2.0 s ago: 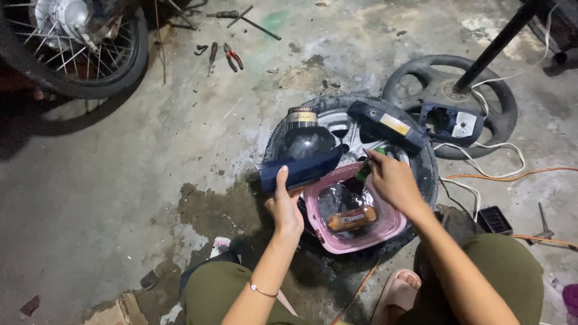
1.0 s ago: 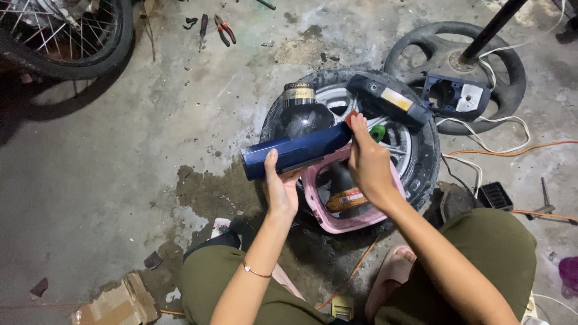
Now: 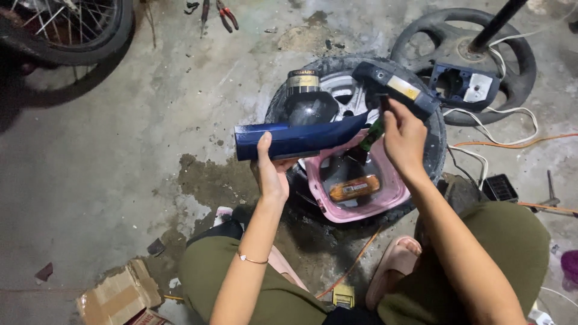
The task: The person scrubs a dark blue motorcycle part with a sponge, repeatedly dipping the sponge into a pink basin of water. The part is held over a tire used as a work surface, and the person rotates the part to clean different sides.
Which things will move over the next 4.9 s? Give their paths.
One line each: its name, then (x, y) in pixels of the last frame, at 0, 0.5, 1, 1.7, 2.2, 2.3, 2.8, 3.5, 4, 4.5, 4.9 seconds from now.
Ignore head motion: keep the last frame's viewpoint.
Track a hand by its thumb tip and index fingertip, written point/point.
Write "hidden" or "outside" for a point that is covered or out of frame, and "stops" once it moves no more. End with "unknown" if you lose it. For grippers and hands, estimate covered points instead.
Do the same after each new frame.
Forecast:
dark blue motorcycle cover with amber reflector: (300, 140) (298, 136) (274, 139) (301, 130) (327, 152) (309, 134) (330, 155) (329, 157) (333, 158) (328, 151) (331, 151)
thin reddish scrubbing pad: (382, 105) (335, 128) (359, 145) (309, 160) (323, 121) (312, 152) (336, 99) (336, 99) (330, 100) (323, 104) (328, 92)
left hand: (268, 133)/(268, 135) (261, 123)/(291, 124) (237, 124)/(252, 125) (277, 115)/(283, 119) (303, 117)/(321, 120) (283, 121)/(300, 124) (319, 116)/(329, 125) (321, 118)/(340, 134) (313, 115)/(331, 123) (311, 113)/(318, 106) (311, 118)/(312, 113)
right hand: (387, 112)/(385, 98) (348, 133)/(334, 125) (361, 150)/(360, 145) (327, 174)/(307, 165) (343, 133)/(322, 121) (333, 163)/(310, 152) (353, 114)/(332, 101) (355, 114)/(333, 101) (350, 118)/(329, 100) (342, 120)/(322, 105) (345, 109)/(326, 92)

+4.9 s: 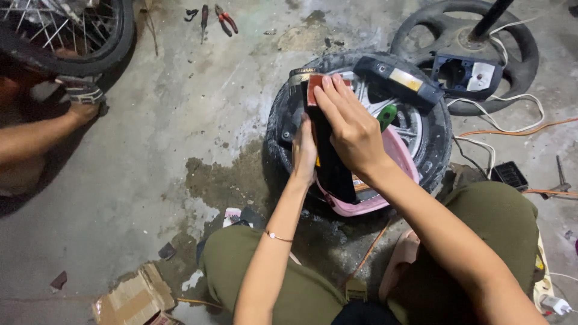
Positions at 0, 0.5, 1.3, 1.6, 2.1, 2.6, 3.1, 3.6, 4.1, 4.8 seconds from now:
dark blue motorcycle cover with amber reflector: (328, 148) (328, 144) (311, 115) (326, 136) (316, 129) (318, 112) (318, 111) (324, 111) stops
thin reddish scrubbing pad: (319, 89) (320, 84) (320, 169) (308, 78) (340, 127) (315, 121) (316, 128) (323, 124) stops
left hand: (305, 116)/(307, 112) (304, 108)/(313, 107) (280, 89)/(313, 91) (294, 92)/(321, 101) (283, 98)/(309, 106) (296, 102)/(324, 113) (300, 102)/(325, 120) (307, 106)/(327, 123) (304, 107)/(326, 125) (306, 113)/(325, 127)
right hand: (337, 105)/(318, 89) (342, 99)/(321, 84) (333, 186)/(317, 173) (334, 89)/(311, 78) (353, 125)/(342, 121) (324, 138)/(306, 126) (324, 138)/(321, 132) (336, 139)/(322, 120) (338, 139)/(322, 119) (341, 144)/(325, 123)

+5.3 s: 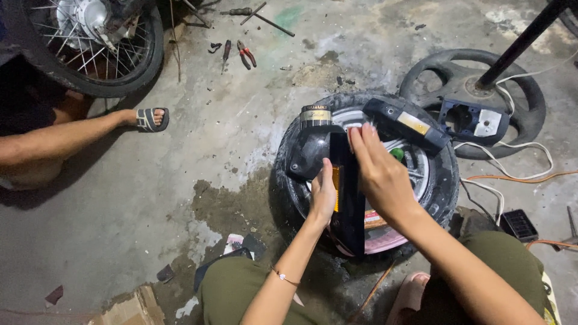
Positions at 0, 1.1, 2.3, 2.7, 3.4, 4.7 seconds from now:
dark blue motorcycle cover with amber reflector: (350, 192) (333, 178) (324, 155) (331, 173) (300, 152) (302, 149)
thin reddish scrubbing pad: (355, 135) (334, 158) (327, 157) (331, 138) (327, 193) (320, 167)
left hand: (325, 160)/(334, 162) (306, 151)/(324, 159) (303, 144)/(324, 146) (304, 145)/(319, 147) (267, 142)/(282, 136) (274, 142)/(290, 136)
right hand: (368, 155)/(354, 131) (349, 177)/(329, 155) (341, 172)/(321, 158) (344, 154)/(325, 141) (328, 210)/(321, 190) (331, 189)/(308, 177)

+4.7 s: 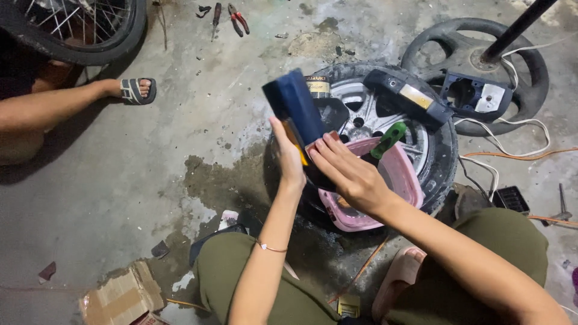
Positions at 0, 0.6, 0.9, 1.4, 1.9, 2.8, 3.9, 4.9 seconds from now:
dark blue motorcycle cover with amber reflector: (302, 125) (331, 154) (337, 155) (316, 129) (282, 125) (304, 132) (332, 139) (304, 122)
thin reddish scrubbing pad: (322, 144) (334, 119) (343, 102) (328, 130) (324, 166) hidden (388, 91) (340, 172)
left hand: (272, 116)/(289, 110) (303, 131)/(312, 129) (309, 130)/(320, 128) (290, 122)/(312, 125) (247, 110)/(274, 111) (256, 127)/(279, 119) (296, 155)/(309, 124) (282, 119)/(318, 129)
right hand: (334, 167)/(309, 154) (344, 139)/(324, 128) (353, 123)/(331, 111) (339, 154)/(312, 142) (337, 192)/(310, 179) (340, 160)/(337, 135) (407, 96)/(408, 67) (346, 173)/(345, 169)

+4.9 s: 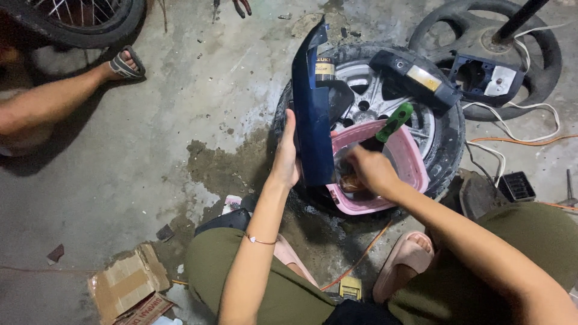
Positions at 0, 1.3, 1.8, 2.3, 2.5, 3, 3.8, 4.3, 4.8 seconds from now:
dark blue motorcycle cover with amber reflector: (312, 110) (338, 140) (322, 137) (320, 131) (322, 126) (324, 118) (332, 126) (370, 157) (341, 144)
thin reddish scrubbing pad: (346, 162) (341, 119) (364, 151) (377, 141) (368, 145) (338, 158) (337, 136) (367, 137) (390, 138)
left hand: (289, 107)/(325, 118) (328, 123)/(323, 123) (306, 126)/(321, 141) (300, 114)/(323, 133) (305, 111)/(319, 125) (308, 114)/(320, 124) (325, 131)/(331, 139) (368, 165)/(357, 147) (333, 145)/(324, 135)
right hand: (352, 163)/(351, 159) (358, 139)/(336, 127) (376, 159)/(360, 151) (383, 139)/(375, 130) (385, 134)/(367, 116) (338, 188)/(320, 171) (351, 158)/(332, 143) (402, 110)/(383, 98) (398, 141)/(386, 135)

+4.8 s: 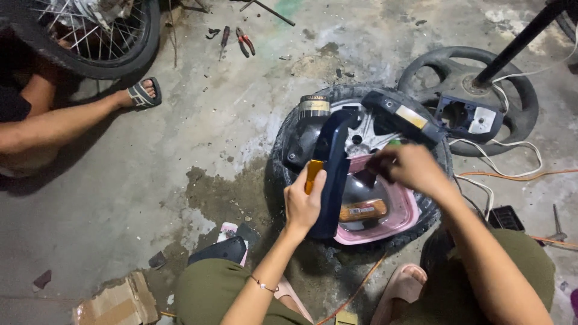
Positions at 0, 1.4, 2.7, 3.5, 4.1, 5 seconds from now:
dark blue motorcycle cover with amber reflector: (331, 172) (326, 155) (346, 167) (338, 161) stops
thin reddish scrubbing pad: (377, 167) (382, 134) (395, 118) (363, 173) hidden hidden
left hand: (324, 172)/(317, 164) (334, 190)/(303, 159) (333, 194)/(329, 161) (326, 194)/(316, 160) (323, 191)/(313, 159) (326, 189)/(314, 157)
right hand: (384, 171)/(374, 164) (389, 130)/(379, 118) (406, 117)/(393, 104) (379, 183)/(367, 176) (371, 198)/(359, 190) (361, 206)/(356, 204)

